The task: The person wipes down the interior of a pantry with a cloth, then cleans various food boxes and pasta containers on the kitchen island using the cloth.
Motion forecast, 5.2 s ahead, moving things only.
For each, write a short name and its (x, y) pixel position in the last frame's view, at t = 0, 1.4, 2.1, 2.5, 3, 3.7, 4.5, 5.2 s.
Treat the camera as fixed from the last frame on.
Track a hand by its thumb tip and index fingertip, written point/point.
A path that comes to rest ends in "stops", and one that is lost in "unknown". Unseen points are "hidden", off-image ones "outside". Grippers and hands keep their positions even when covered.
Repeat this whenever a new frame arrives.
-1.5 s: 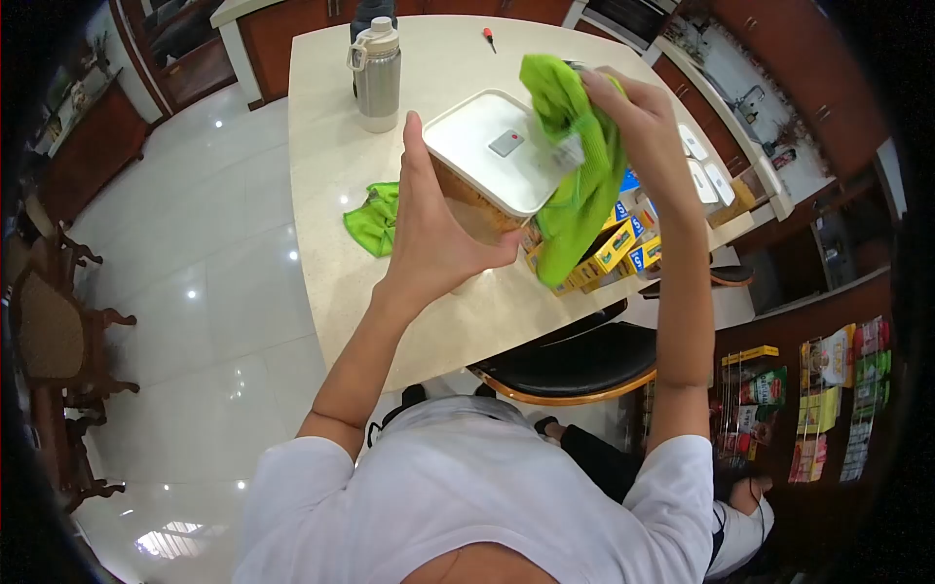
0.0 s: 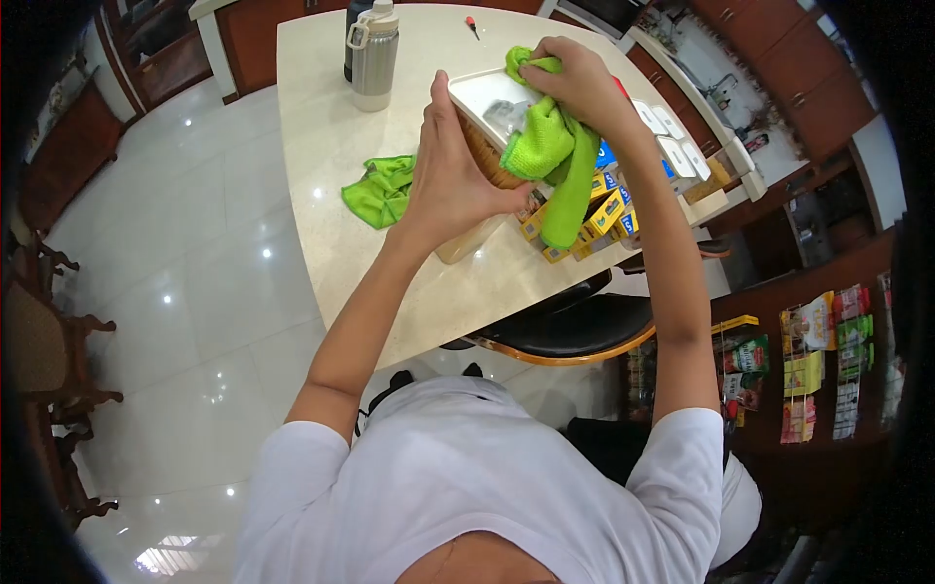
clear spaghetti container with white lid: (488, 149) (490, 100) (502, 138) (501, 138) (500, 142) (487, 140) (495, 142) (497, 142)
green microfiber cloth: (555, 149) (504, 143) (559, 164) (557, 174) (553, 180) (542, 127) (557, 184) (554, 175)
left hand: (524, 187)/(437, 74) (517, 190)/(463, 71) (520, 185)/(449, 70) stops
right hand: (512, 71)/(528, 61) (525, 179)/(514, 154) (574, 118)/(556, 100) (579, 118)/(561, 100) (573, 104)/(556, 84) (572, 162)/(535, 143) (582, 148)/(542, 128) (587, 104)/(558, 87)

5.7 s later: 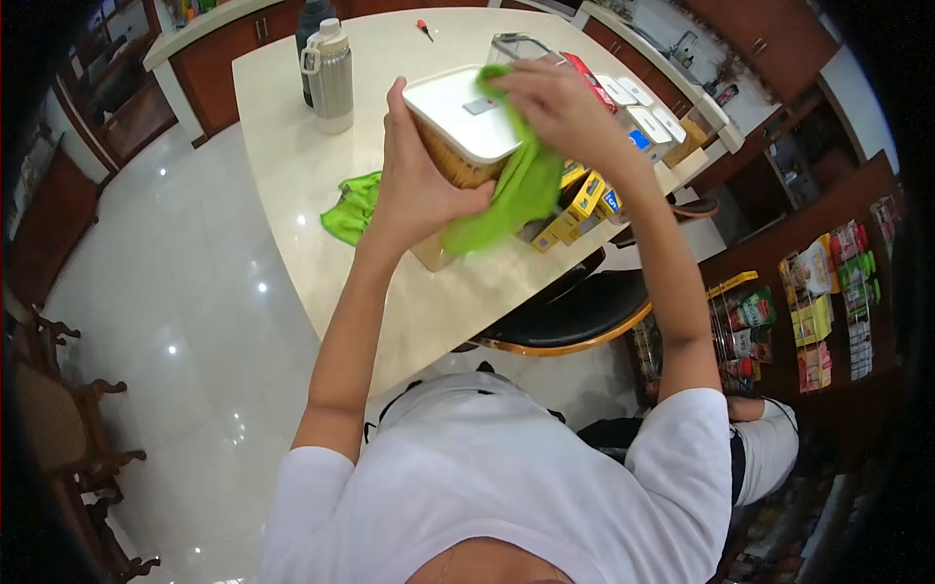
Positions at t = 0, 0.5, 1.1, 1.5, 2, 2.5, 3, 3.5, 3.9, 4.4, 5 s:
clear spaghetti container with white lid: (462, 147) (461, 149) (461, 170) (470, 176) (463, 169) (496, 225) (480, 226) (513, 192) (503, 176) (503, 174) (483, 142)
green microfiber cloth: (519, 182) (523, 180) (450, 83) (491, 70) (558, 162) (483, 131) (496, 132) (573, 267) (526, 287) (549, 240) (558, 252)
left hand: (489, 183)/(402, 79) (489, 182)/(402, 77) (485, 185)/(397, 82) (487, 187)/(399, 88) (502, 224)/(398, 127) (535, 257)/(455, 143) (524, 261)/(459, 141) (530, 259)/(463, 139) (524, 256)/(428, 147) (516, 243)/(432, 138) (510, 210)/(401, 104)
right hand: (506, 95)/(487, 76) (530, 89)/(500, 76) (482, 106)/(441, 92) (495, 94)/(458, 67) (581, 106)/(562, 79) (528, 153)/(509, 126) (525, 178)/(508, 143) (589, 176)/(586, 151) (558, 253)/(551, 233) (557, 250)/(557, 232) (581, 152)/(578, 127)

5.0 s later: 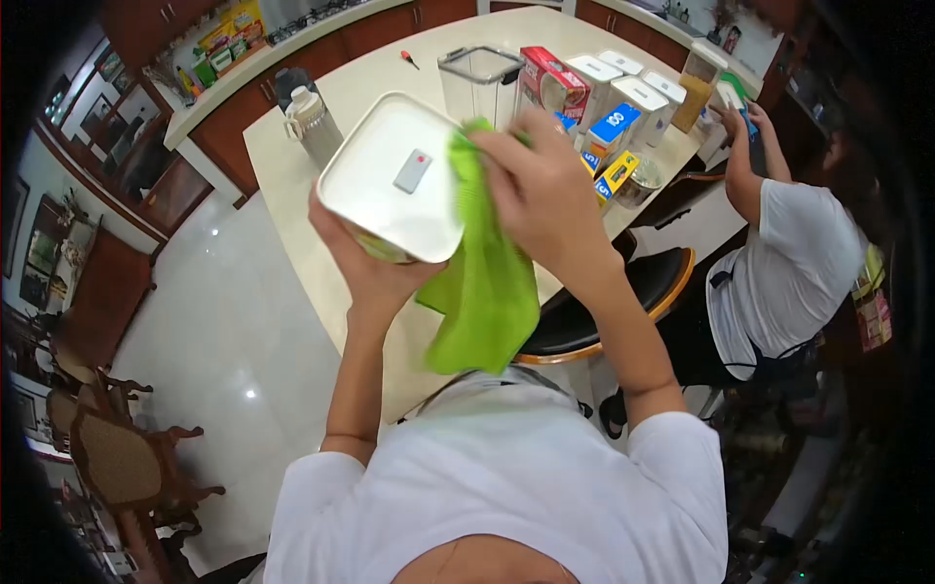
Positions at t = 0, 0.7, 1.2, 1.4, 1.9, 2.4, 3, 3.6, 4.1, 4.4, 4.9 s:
clear spaghetti container with white lid: (400, 182) (279, 178) (308, 272) (342, 252) (297, 164) (291, 221) (327, 226) (300, 238) (264, 256) (257, 254) (309, 228)
green microfiber cloth: (484, 270) (324, 219) (403, 262) (431, 235) (439, 218) (481, 246) (501, 219) (436, 309) (442, 260) (382, 305) (350, 187)
left hand: (449, 235)/(319, 176) (214, 242)/(240, 185) (203, 264)/(247, 162) (221, 255)/(280, 158) (189, 195)/(219, 126) (151, 270)/(136, 188) (184, 269)/(177, 187) (205, 286)/(190, 218) (139, 322)/(137, 244) (151, 326)/(143, 244) (205, 236)/(226, 179)
right hand: (487, 162)/(471, 139) (318, 301)/(237, 277) (395, 294)/(381, 205) (392, 263)/(372, 205) (391, 317)/(349, 290) (552, 173)/(510, 161) (534, 180)/(491, 167) (441, 236)/(416, 257) (431, 264)/(414, 239) (407, 202)/(364, 205) (340, 192)/(356, 152)

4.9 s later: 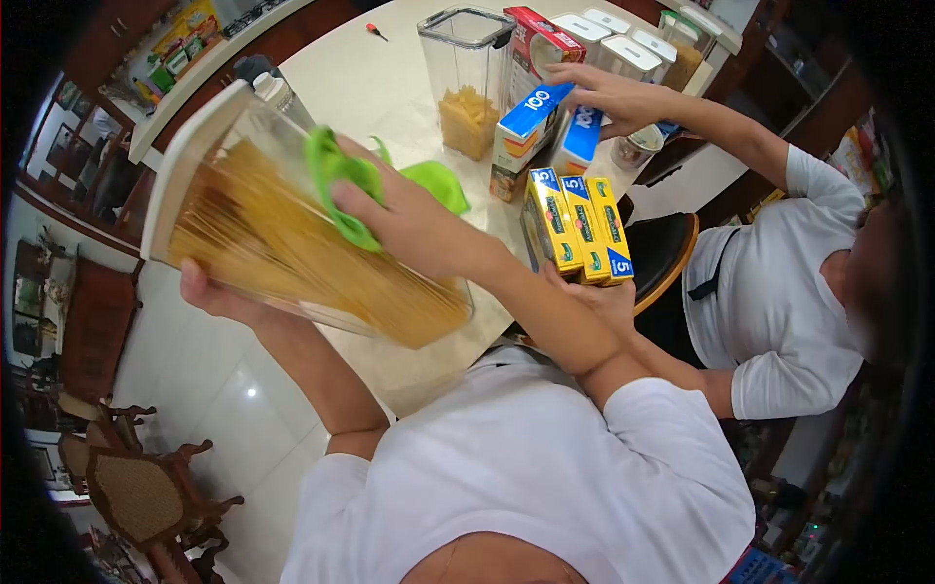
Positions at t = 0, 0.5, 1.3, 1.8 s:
clear spaghetti container with white lid: (299, 237) (292, 171) (331, 200) (323, 221)
green microfiber cloth: (342, 182) (444, 241) (407, 125) (504, 345)
left hand: (180, 271)/(193, 195) (197, 190)/(189, 151) (213, 216)/(235, 140) (187, 207)/(252, 97)
right hand: (333, 193)/(343, 140) (448, 211)/(427, 205) (335, 24)/outside (438, 226)/(412, 236)

